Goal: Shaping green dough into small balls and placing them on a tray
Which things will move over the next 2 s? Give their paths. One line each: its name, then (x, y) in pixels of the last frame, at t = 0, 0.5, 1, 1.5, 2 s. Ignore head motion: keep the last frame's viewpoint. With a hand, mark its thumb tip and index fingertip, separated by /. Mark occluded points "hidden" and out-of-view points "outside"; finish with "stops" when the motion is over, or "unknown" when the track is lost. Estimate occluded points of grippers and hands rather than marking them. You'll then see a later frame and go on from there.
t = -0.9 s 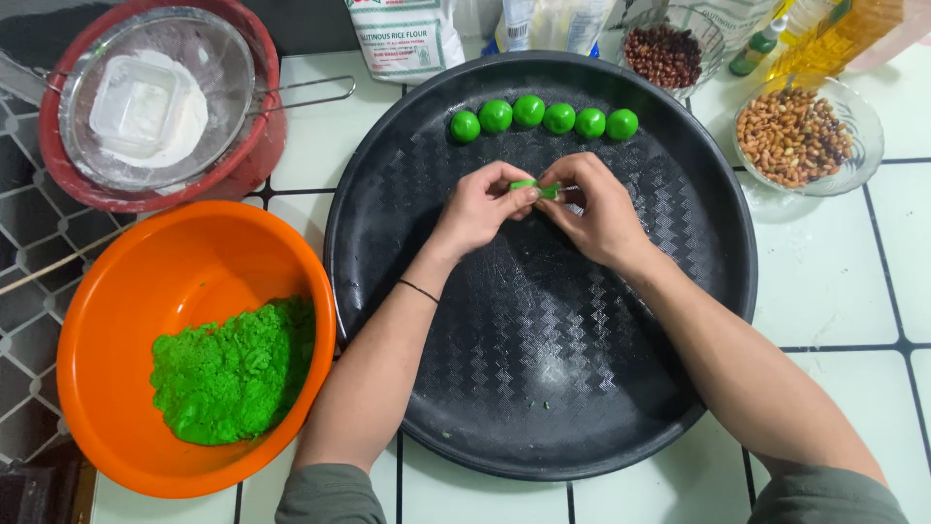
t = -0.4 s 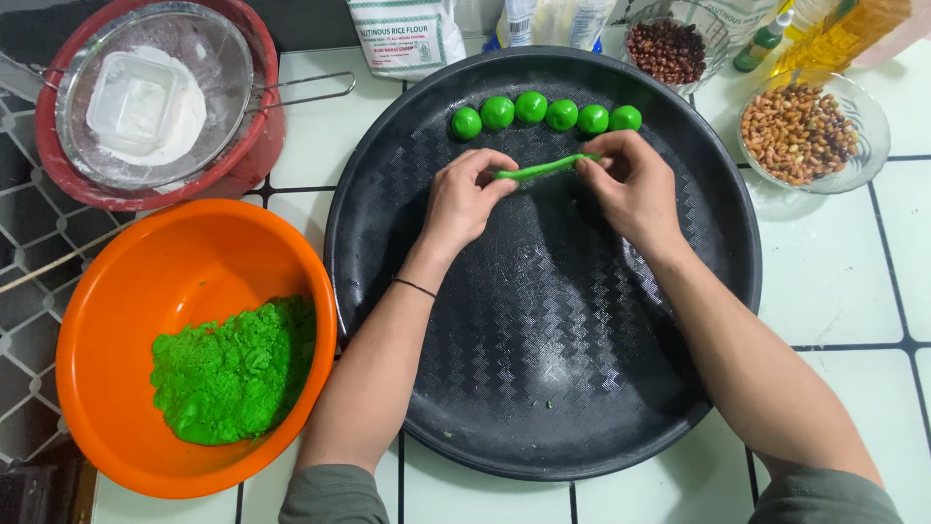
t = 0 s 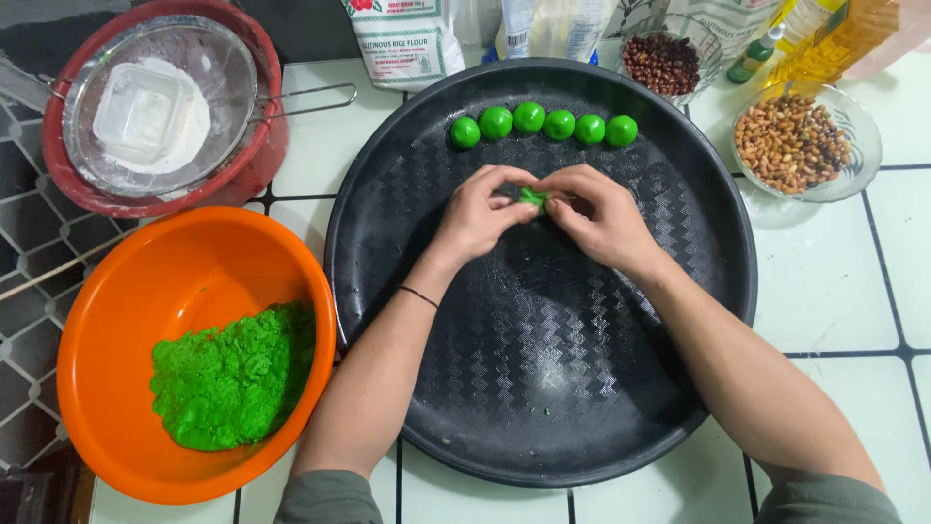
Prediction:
small piece of green dough: (532, 198) (540, 198) (539, 180) (537, 200) (540, 198)
left hand: (536, 208)/(535, 175) (539, 201)/(537, 185) (526, 189)/(522, 175) (545, 211)/(539, 180) (528, 179)/(536, 192)
right hand: (548, 201)/(540, 181) (539, 208)/(534, 184) (566, 184)/(561, 150) (553, 204)/(540, 180) (542, 203)/(542, 183)

